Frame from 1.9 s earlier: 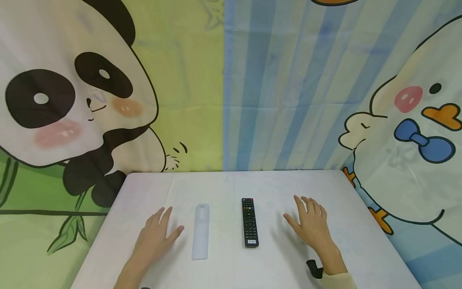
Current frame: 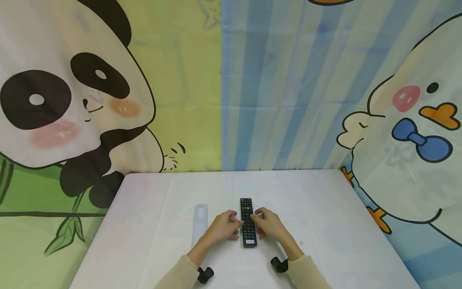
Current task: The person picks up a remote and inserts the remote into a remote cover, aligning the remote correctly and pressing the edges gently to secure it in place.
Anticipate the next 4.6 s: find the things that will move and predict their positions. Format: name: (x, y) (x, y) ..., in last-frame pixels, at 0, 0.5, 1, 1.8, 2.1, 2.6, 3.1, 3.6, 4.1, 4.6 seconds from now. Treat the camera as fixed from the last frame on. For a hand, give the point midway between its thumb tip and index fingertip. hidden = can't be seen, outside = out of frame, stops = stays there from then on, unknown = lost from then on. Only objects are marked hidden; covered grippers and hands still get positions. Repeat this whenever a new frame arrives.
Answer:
black remote control: (248, 222) (248, 223) (244, 218) (237, 215) (237, 212) (237, 207) (235, 213) stops
left hand: (238, 219) (242, 224) (237, 220) (230, 217) (228, 215) (227, 214) (229, 215) (232, 216) (231, 218) (229, 219)
right hand: (251, 215) (250, 217) (246, 213) (239, 211) (239, 209) (240, 209) (239, 215) (245, 210) (243, 204) (237, 208)

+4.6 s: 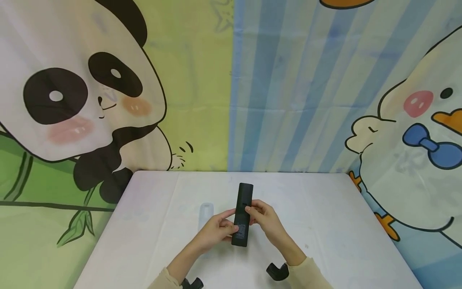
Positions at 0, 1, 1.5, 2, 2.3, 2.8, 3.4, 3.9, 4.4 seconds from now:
black remote control: (243, 214) (222, 193) (218, 192) (215, 192) (214, 194) (212, 195) (221, 190) (233, 191) (232, 194)
translucent remote cover: (205, 215) (205, 215) (205, 215) (205, 215) (192, 218) (191, 217) (192, 217) (213, 223) (224, 232)
left hand: (236, 219) (194, 216) (198, 215) (198, 214) (199, 214) (200, 212) (206, 207) (221, 213) (225, 217)
right hand: (244, 208) (224, 190) (219, 187) (217, 188) (214, 190) (211, 191) (222, 186) (234, 186) (232, 189)

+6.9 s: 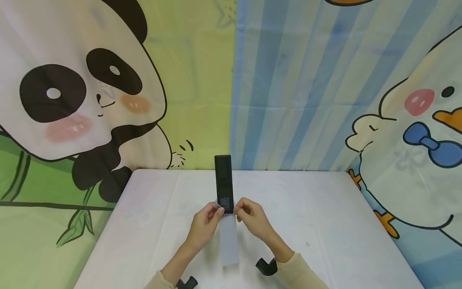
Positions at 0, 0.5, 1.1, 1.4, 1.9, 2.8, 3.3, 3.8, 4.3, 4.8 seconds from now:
black remote control: (224, 185) (229, 189) (234, 194) (232, 196) (231, 196) (224, 191) (223, 195) (231, 197) stops
translucent remote cover: (228, 234) (227, 238) (228, 245) (228, 247) (225, 242) (226, 235) (229, 239) (228, 241) (229, 245) (230, 241)
left hand: (222, 211) (224, 215) (227, 217) (227, 217) (226, 212) (222, 208) (220, 214) (226, 215) (227, 222) (225, 217)
right hand: (234, 213) (234, 201) (234, 200) (232, 202) (232, 203) (235, 210) (233, 209) (228, 189) stops

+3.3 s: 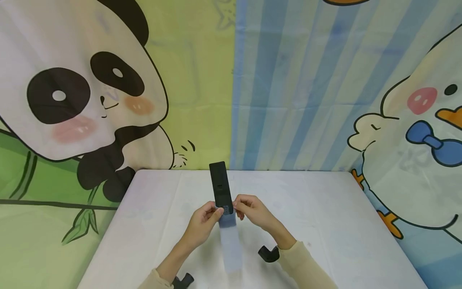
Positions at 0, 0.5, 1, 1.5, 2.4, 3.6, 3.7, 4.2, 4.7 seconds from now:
black remote control: (223, 194) (232, 197) (233, 198) (231, 200) (228, 199) (225, 211) (224, 211) (226, 214) (231, 206)
left hand: (221, 213) (226, 214) (227, 221) (226, 217) (224, 209) (219, 189) (218, 189) (222, 189) (220, 209)
right hand: (233, 208) (228, 189) (229, 190) (226, 190) (235, 209) (230, 208) (230, 208) (224, 206) (231, 199)

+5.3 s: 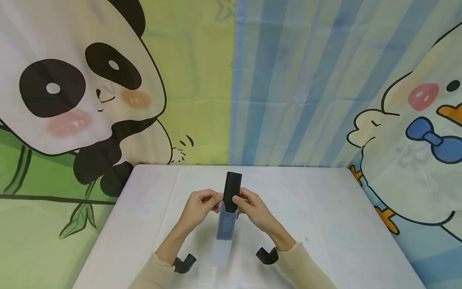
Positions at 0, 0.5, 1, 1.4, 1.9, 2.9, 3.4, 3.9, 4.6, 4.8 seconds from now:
black remote control: (230, 206) (225, 210) (223, 213) (225, 215) (225, 214) (231, 209) (232, 210) (230, 209) (227, 216) (228, 217)
left hand: (221, 199) (217, 183) (219, 187) (220, 190) (219, 184) (220, 200) (223, 199) (225, 189) (226, 192) (226, 192)
right hand: (230, 200) (228, 203) (230, 211) (230, 205) (226, 201) (229, 191) (232, 193) (236, 191) (237, 211) (237, 205)

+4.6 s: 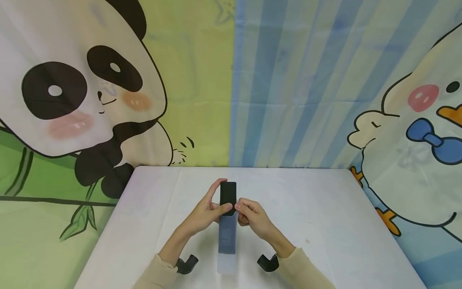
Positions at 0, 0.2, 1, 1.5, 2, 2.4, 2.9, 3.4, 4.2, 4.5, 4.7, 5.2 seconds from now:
left hand: (226, 194) (226, 194) (226, 192) (221, 214) (218, 201) (228, 202) (226, 191) (229, 191) (226, 190) (222, 215) (221, 212) (223, 208)
right hand: (237, 212) (238, 207) (231, 193) (229, 193) (226, 196) (231, 191) (236, 204) (237, 206) (233, 198) stops

